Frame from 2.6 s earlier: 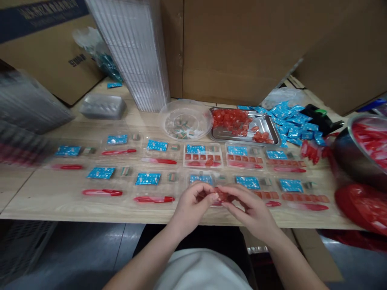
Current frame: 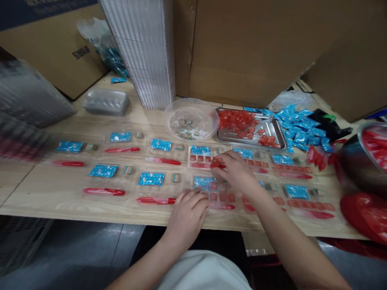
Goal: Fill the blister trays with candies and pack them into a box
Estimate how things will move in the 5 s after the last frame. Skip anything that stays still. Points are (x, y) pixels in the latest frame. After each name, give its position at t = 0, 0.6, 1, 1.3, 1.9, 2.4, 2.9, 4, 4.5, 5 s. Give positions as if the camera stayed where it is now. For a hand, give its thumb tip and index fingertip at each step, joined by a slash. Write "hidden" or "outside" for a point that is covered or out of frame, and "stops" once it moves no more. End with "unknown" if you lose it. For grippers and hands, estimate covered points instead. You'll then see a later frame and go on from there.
red square candy: (216, 164) (215, 187) stops
red square candy: hidden hidden (269, 140) (268, 138) (251, 133) (247, 140) (243, 145) (231, 133) (238, 139) (269, 142)
left hand: (207, 209)/(213, 207) (207, 207)/(212, 207) (206, 208)/(214, 206) (205, 209)/(216, 206) (240, 151)/(236, 132) (246, 146)/(248, 138) (242, 142)/(242, 139) (230, 127)/(229, 127) (237, 126)/(229, 140) (237, 117)/(237, 118)
right hand: (217, 168)/(216, 163) (227, 190)/(218, 183) (242, 173)/(236, 171) (264, 141)/(265, 136) (252, 131)/(250, 132) (244, 144)/(247, 146) (244, 148)/(248, 154) (243, 132)/(237, 131) (240, 140)/(242, 151) (273, 142)/(265, 153)

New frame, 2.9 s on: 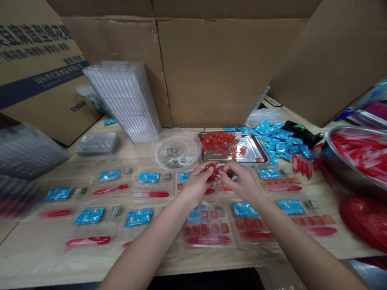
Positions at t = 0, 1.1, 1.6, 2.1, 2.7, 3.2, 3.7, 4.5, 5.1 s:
red square candy: (215, 171) (203, 161) (208, 167) (241, 163) (227, 158) (185, 147) (199, 192) (193, 214) (193, 214)
red square candy: hidden hidden hidden hidden hidden hidden hidden (215, 174) (184, 212)
left hand: (216, 167)/(218, 163) (203, 155)/(204, 154) (207, 155)/(204, 166) (212, 142)/(212, 143) (223, 158)/(228, 153) (190, 148)/(194, 145) (201, 190)/(197, 192) (190, 247)/(197, 246) (190, 250)/(197, 246)
right hand: (220, 171)/(225, 177) (218, 156)/(214, 155) (214, 166)/(218, 175) (245, 161)/(242, 173) (231, 157)/(231, 167) (255, 149)/(246, 159) (208, 189)/(201, 178) (211, 175)/(209, 176) (185, 207)/(185, 215)

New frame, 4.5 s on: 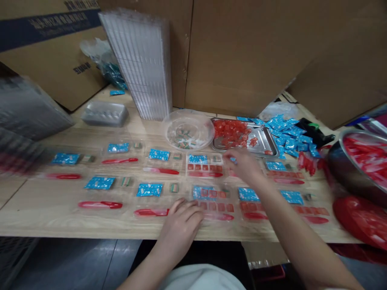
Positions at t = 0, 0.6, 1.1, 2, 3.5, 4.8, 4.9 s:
red square candy: (227, 159) (195, 189) (195, 192) (195, 183) (196, 190) hidden hidden
red square candy: hidden hidden hidden hidden (225, 145) (186, 192) (187, 189)
right hand: (223, 159)/(221, 160) (196, 186)/(196, 192) (200, 191)/(194, 188) (194, 186)/(194, 188) (223, 149)/(222, 149) (184, 192)/(187, 193) (189, 188)/(188, 183)

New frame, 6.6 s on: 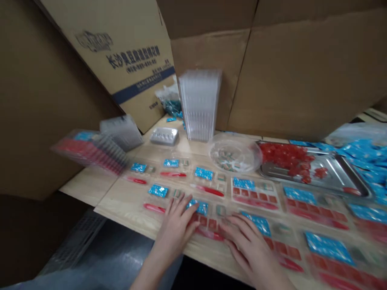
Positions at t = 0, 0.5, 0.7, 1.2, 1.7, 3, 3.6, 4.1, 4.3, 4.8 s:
clear five-slot blister tray: (174, 160) (176, 161) (177, 164) (270, 225) (262, 223) stops
red square candy: hidden hidden hidden hidden (301, 165) (291, 228) stops
red square candy: hidden hidden hidden hidden hidden (309, 168) (277, 233) (278, 237) (283, 241) (276, 224)
left hand: (193, 215)/(198, 202) (168, 165)/(174, 159) (176, 170)/(182, 162) (256, 248)/(269, 250) (269, 260)/(283, 258) (261, 255)/(273, 252) (271, 236)/(271, 230) (278, 243)/(270, 236) (284, 241)/(267, 230) (266, 254)/(274, 257)

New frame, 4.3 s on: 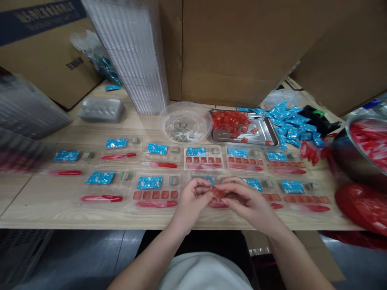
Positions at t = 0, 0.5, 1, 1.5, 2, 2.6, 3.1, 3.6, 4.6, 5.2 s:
red square candy: (216, 193) (217, 180) stops
red square candy: hidden hidden (245, 135) (219, 165) (212, 166) (199, 169) (197, 174) (200, 180) (213, 178) (213, 179)
left hand: (219, 193)/(209, 187) (208, 206)/(214, 206) (205, 207)/(212, 208) (206, 207)/(211, 207) (207, 207)/(212, 207) (193, 190)/(200, 186) (191, 188)/(198, 184) (200, 181)/(200, 174) (205, 205)/(209, 204) (206, 209)/(213, 207)
right hand: (223, 198)/(216, 190) (220, 181)/(219, 180) (245, 141)/(243, 136) (221, 165)/(225, 161) (214, 166)/(212, 165) (201, 167)/(201, 166) (200, 170)/(200, 172) (206, 186)/(204, 187) (214, 182)/(211, 179) (267, 139)/(263, 142)

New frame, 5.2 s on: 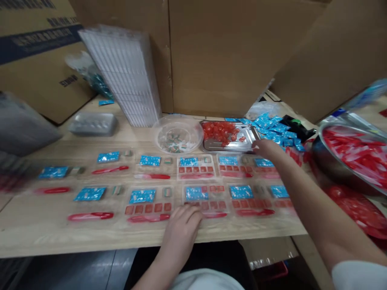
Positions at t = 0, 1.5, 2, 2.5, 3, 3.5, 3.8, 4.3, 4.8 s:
red square candy: (254, 147) (193, 198) (204, 206) (210, 200) (210, 201) (207, 209) (207, 199) (195, 192) (198, 190)
left hand: (199, 221)/(205, 218) (191, 194)/(192, 194) (198, 199)/(200, 204) (209, 202)/(209, 193) (204, 201)/(214, 195) (211, 200)/(202, 195) (190, 220)/(198, 214) (188, 224)/(200, 217) (191, 220)/(201, 216)
right hand: (253, 148)/(250, 151) (202, 194)/(200, 185) (207, 204)/(205, 190) (212, 201)/(210, 197) (218, 205)/(210, 202) (216, 212)/(210, 201) (210, 201)/(206, 198) (204, 184)/(199, 177) (242, 133)/(240, 134)

